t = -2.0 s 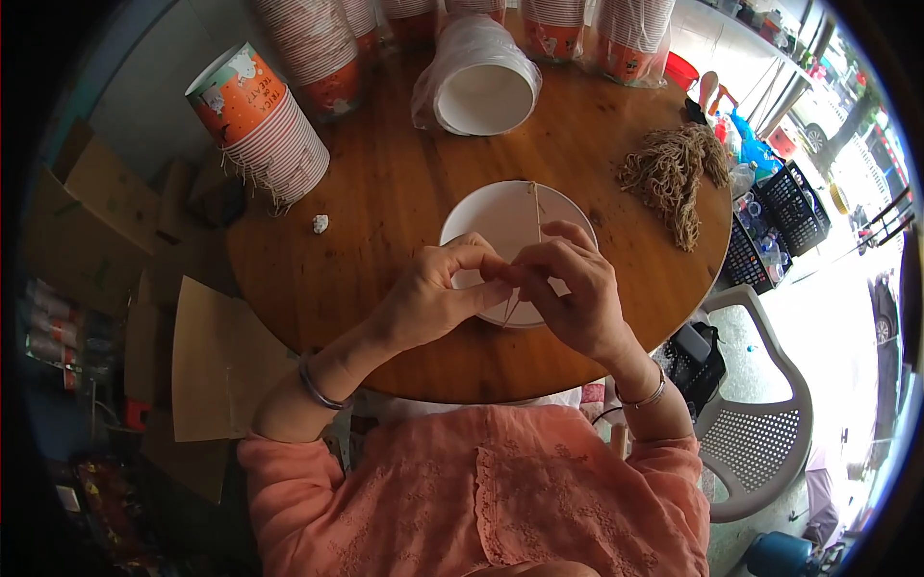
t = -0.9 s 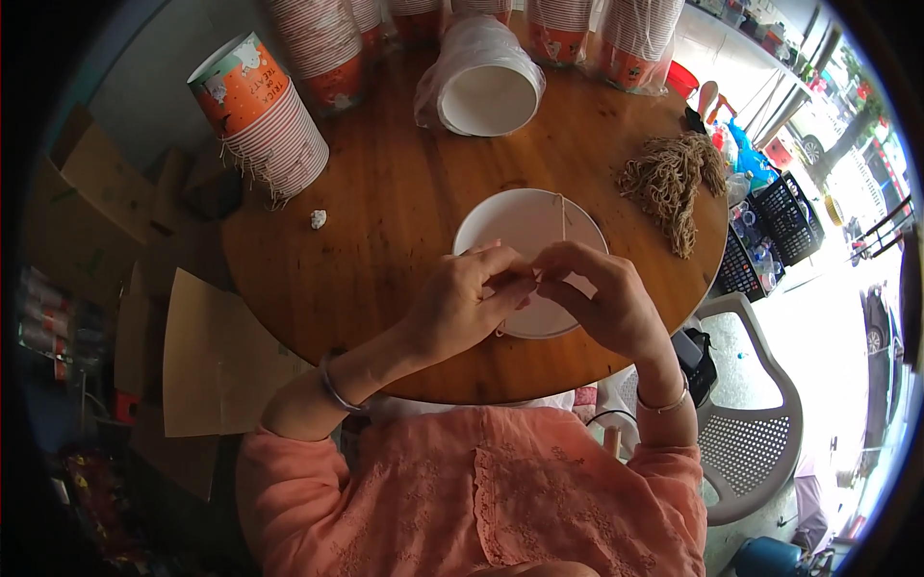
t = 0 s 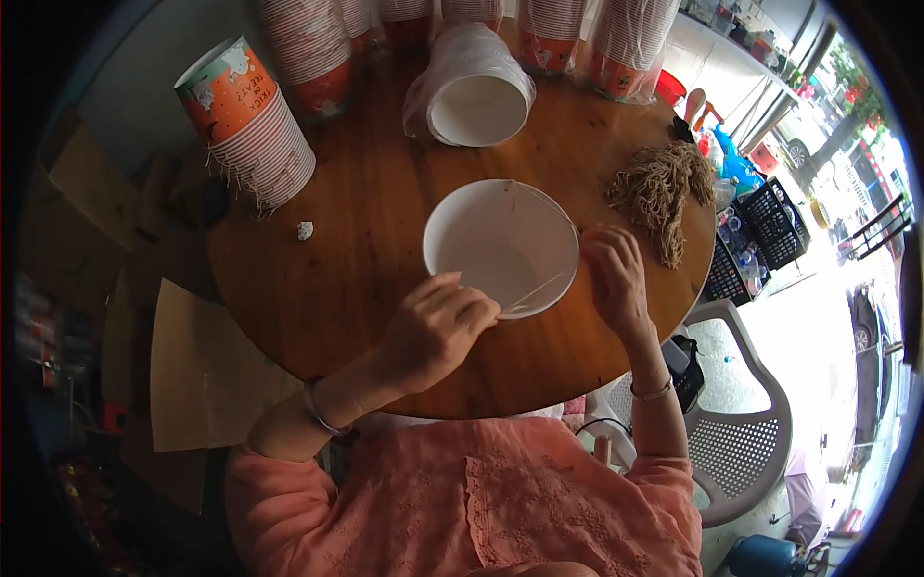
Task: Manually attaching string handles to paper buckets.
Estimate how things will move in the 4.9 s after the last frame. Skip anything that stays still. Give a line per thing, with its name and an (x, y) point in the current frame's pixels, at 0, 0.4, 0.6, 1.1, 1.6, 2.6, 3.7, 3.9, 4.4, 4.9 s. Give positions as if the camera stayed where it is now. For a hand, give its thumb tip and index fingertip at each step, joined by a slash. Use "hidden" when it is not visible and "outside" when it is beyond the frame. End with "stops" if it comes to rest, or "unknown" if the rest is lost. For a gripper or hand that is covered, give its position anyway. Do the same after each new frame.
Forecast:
orange paper bucket: (501, 248) (506, 241) (483, 219) (414, 163) (208, 55) (228, 82) stops
orange paper bucket: (478, 110) (478, 110) (478, 110) (478, 110) (478, 110) (478, 110) (498, 112) (465, 107) (488, 109) (469, 108)
piece of twine: (556, 277) (552, 281) (518, 263) hidden hidden hidden hidden hidden hidden hidden
left hand: (490, 318)/(490, 312) (459, 290)/(468, 282) (451, 270)/(456, 267) (341, 170)/(339, 164) (186, 99)/(189, 101) (308, 144)/(301, 110) (434, 103)/(433, 101) (408, 97)/(409, 100) (438, 122)/(429, 116) (425, 123)/(415, 120)
right hand: (589, 257)/(589, 247) (571, 238)/(564, 209) (540, 276)/(536, 253) (508, 277)/(499, 253) (497, 277)/(487, 251) (509, 249)/(501, 228) (531, 134)/(538, 137) (506, 126)/(514, 127) (527, 123)/(533, 118) (528, 95)/(517, 97)

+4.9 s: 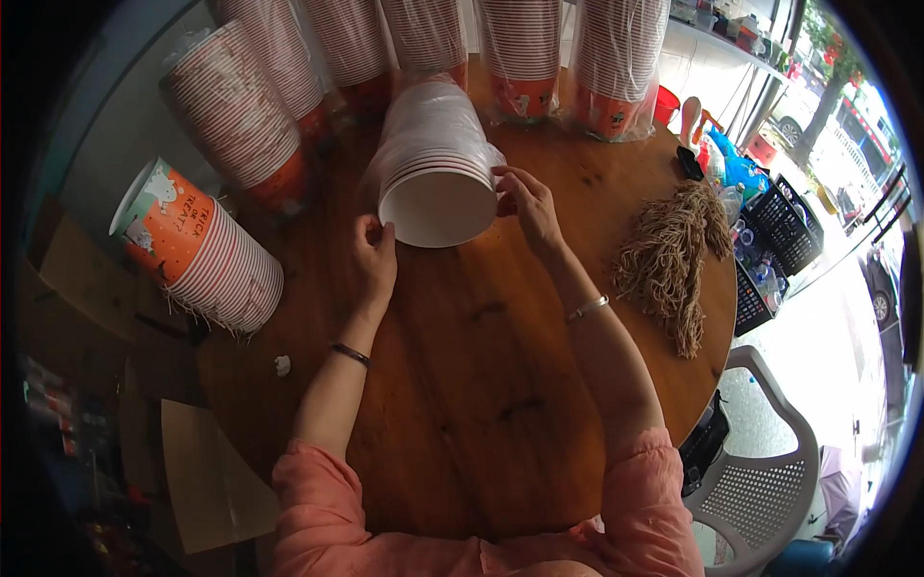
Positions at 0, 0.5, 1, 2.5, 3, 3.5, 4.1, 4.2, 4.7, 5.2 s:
orange paper bucket: (437, 206) (449, 207) (450, 204) (401, 366) (409, 380) stops
piece of twine: hidden hidden hidden hidden hidden (631, 308) (603, 380) (599, 382) (591, 402) (625, 385)
left hand: (395, 221)/(383, 217) (398, 223)/(387, 219) (405, 228)/(396, 221) (338, 387)/(351, 355) (353, 454)/(343, 426) (505, 476)/(520, 470) (499, 440)/(514, 459) (499, 444)/(503, 457) (479, 474)/(478, 475) (503, 447)/(500, 446)
right hand: (509, 171)/(496, 172) (505, 179)/(509, 174) (499, 211)/(508, 204) (632, 290)/(635, 286) (633, 288)/(633, 281) (632, 313)/(629, 307) (532, 446)/(530, 445) (523, 453)/(520, 453) (508, 470)/(511, 463) (526, 426)/(527, 426)

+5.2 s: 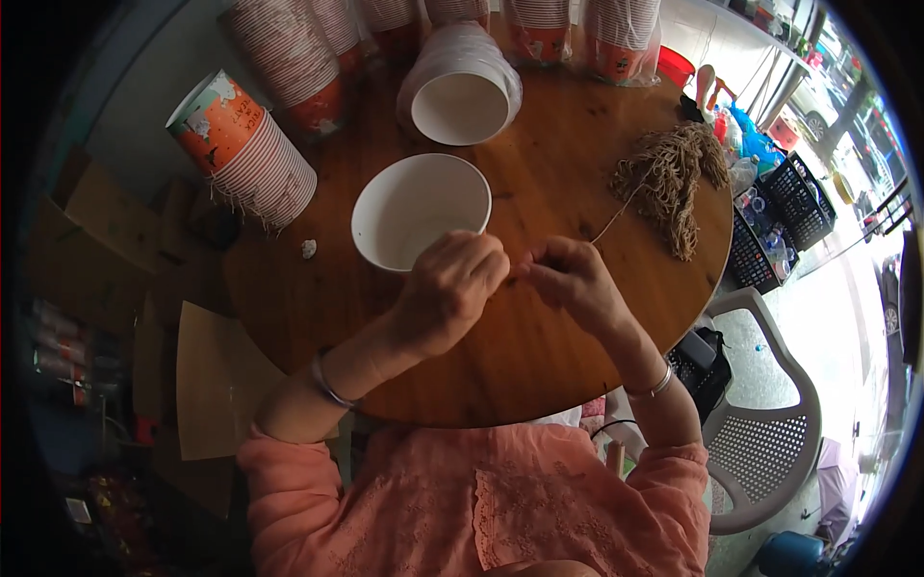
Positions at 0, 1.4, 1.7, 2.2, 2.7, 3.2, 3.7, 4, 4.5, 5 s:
orange paper bucket: (420, 211) (420, 186) (419, 186) (418, 189) (411, 193) (409, 194) (387, 212) (383, 217) (377, 235) (370, 236)
piece of twine: (609, 224) (539, 211) (537, 210) (551, 209) (549, 208) (532, 210) (523, 218) stops
left hand: (501, 272)/(498, 266) (451, 258)/(445, 244) (452, 260)/(446, 244) (444, 243)/(447, 223) (442, 236)/(445, 221) (439, 236)/(441, 225) (440, 238)/(440, 230) (437, 236)/(435, 230) (436, 232)/(434, 228) (429, 237)/(425, 236)
right hand: (524, 265)/(525, 271) (461, 238)/(463, 237) (459, 237)/(462, 234) (460, 237)/(466, 230) (462, 236)/(464, 226) (461, 237)/(456, 221) (455, 246)/(446, 224) (451, 248)/(446, 224) (453, 247)/(449, 225) (445, 249)/(446, 231)

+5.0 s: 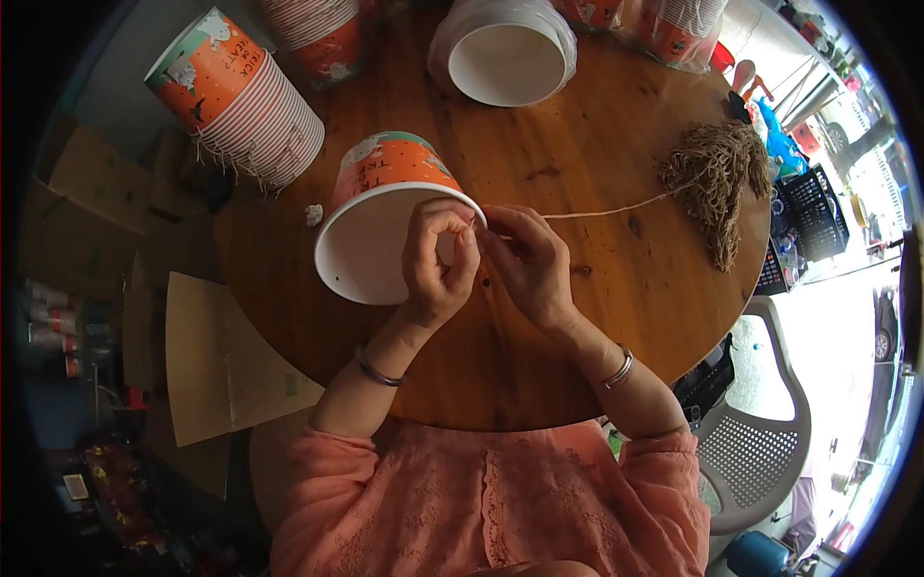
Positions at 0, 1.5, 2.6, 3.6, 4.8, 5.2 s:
orange paper bucket: (394, 216) (462, 195) stops
piece of twine: (580, 215) (558, 234) (569, 204) (542, 206) (557, 225) (544, 218)
left hand: (470, 224)/(466, 222) (545, 196)/(546, 212) (541, 207)/(536, 214) (537, 201)/(547, 206) (536, 203)/(553, 212) (529, 213)/(535, 216)
right hand: (485, 236)/(486, 213) (567, 161)/(564, 153) (619, 199)/(620, 191) (548, 220)/(543, 217) (560, 233)/(572, 211) (583, 213)/(577, 218)

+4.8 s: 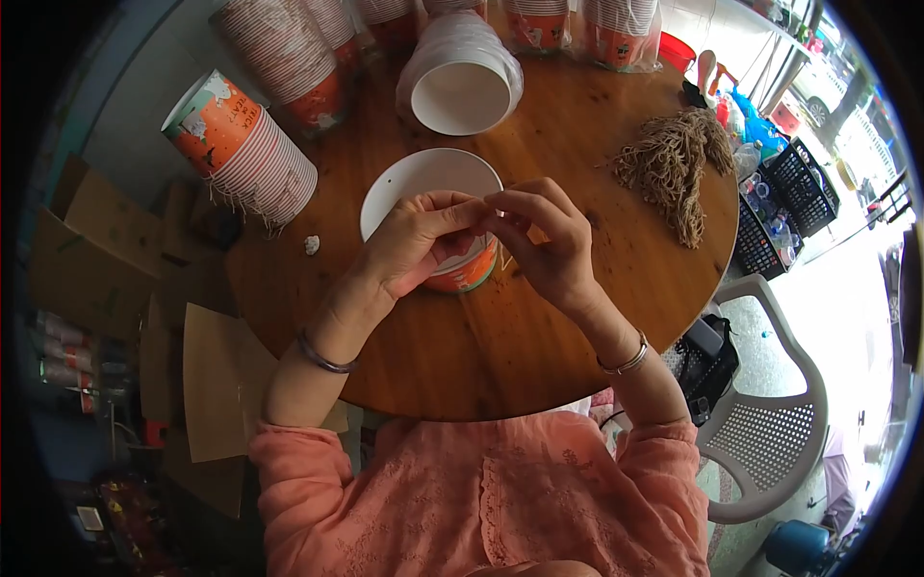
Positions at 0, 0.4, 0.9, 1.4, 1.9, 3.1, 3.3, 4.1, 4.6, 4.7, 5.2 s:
orange paper bucket: (432, 216) (432, 216) (432, 216) (432, 216) (457, 209) (415, 235) stops
piece of twine: (491, 216) (483, 214) (508, 223) (507, 245) (556, 232) (456, 213) (471, 233) (467, 287) stops
left hand: (471, 201)/(489, 208) (468, 210)/(475, 213) (471, 227)/(468, 224) (506, 226)/(496, 225) (505, 262)/(498, 266) (360, 202)/(371, 176) (447, 271)/(443, 237) (462, 292)/(448, 294) (458, 274)/(455, 301) (463, 273)/(453, 293) (455, 284)/(454, 283)
right hand: (495, 222)/(498, 201) (516, 204)/(513, 211) (542, 200)/(541, 209) (524, 195)/(531, 186) (660, 148)/(659, 130) (579, 168)/(567, 167) (549, 177)/(531, 174) (481, 285)/(475, 287) (484, 289)/(482, 285) (483, 291)/(481, 286) (486, 284)/(485, 279)

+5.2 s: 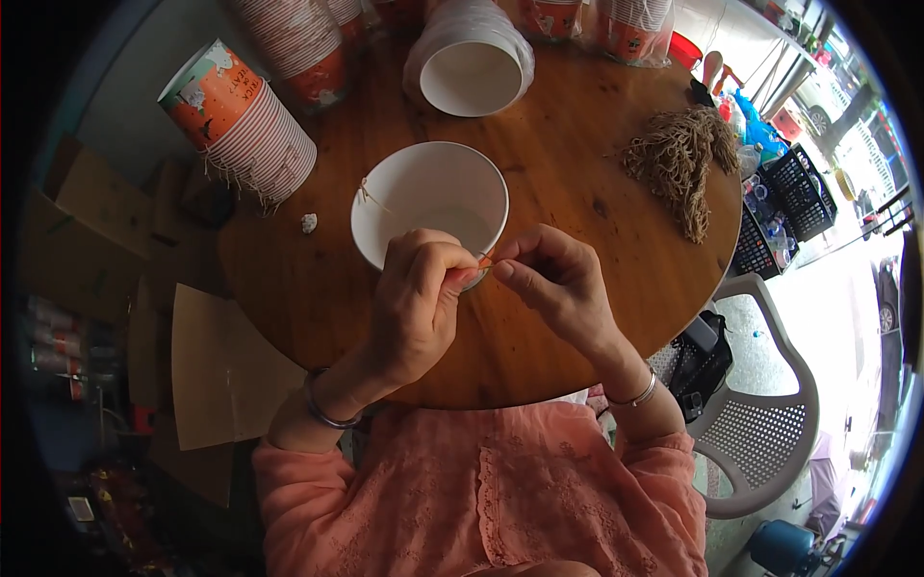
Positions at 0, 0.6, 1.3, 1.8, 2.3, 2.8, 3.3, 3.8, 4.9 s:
orange paper bucket: (430, 209) (432, 208) (444, 204) (447, 205) (442, 209) (419, 223) (410, 222) (410, 179) (441, 193)
piece of twine: (487, 261) (489, 141) (470, 231) (473, 231) (485, 251) (492, 249) (445, 210) (434, 216) (445, 175)
left hand: (470, 263)/(470, 262) (489, 259)/(488, 232) (429, 245)/(428, 224) (440, 251)/(438, 228) (468, 269)/(473, 244) (475, 256)/(476, 254) (431, 231)/(442, 220) (429, 225)/(428, 206) (446, 219)/(455, 220)
right hand: (502, 265)/(501, 260) (599, 139)/(592, 140) (482, 244)/(491, 235) (485, 247)/(494, 237) (498, 268)/(500, 259) (500, 267)/(501, 259) (455, 227)/(453, 209) (450, 212)/(444, 200) (481, 227)/(484, 200)

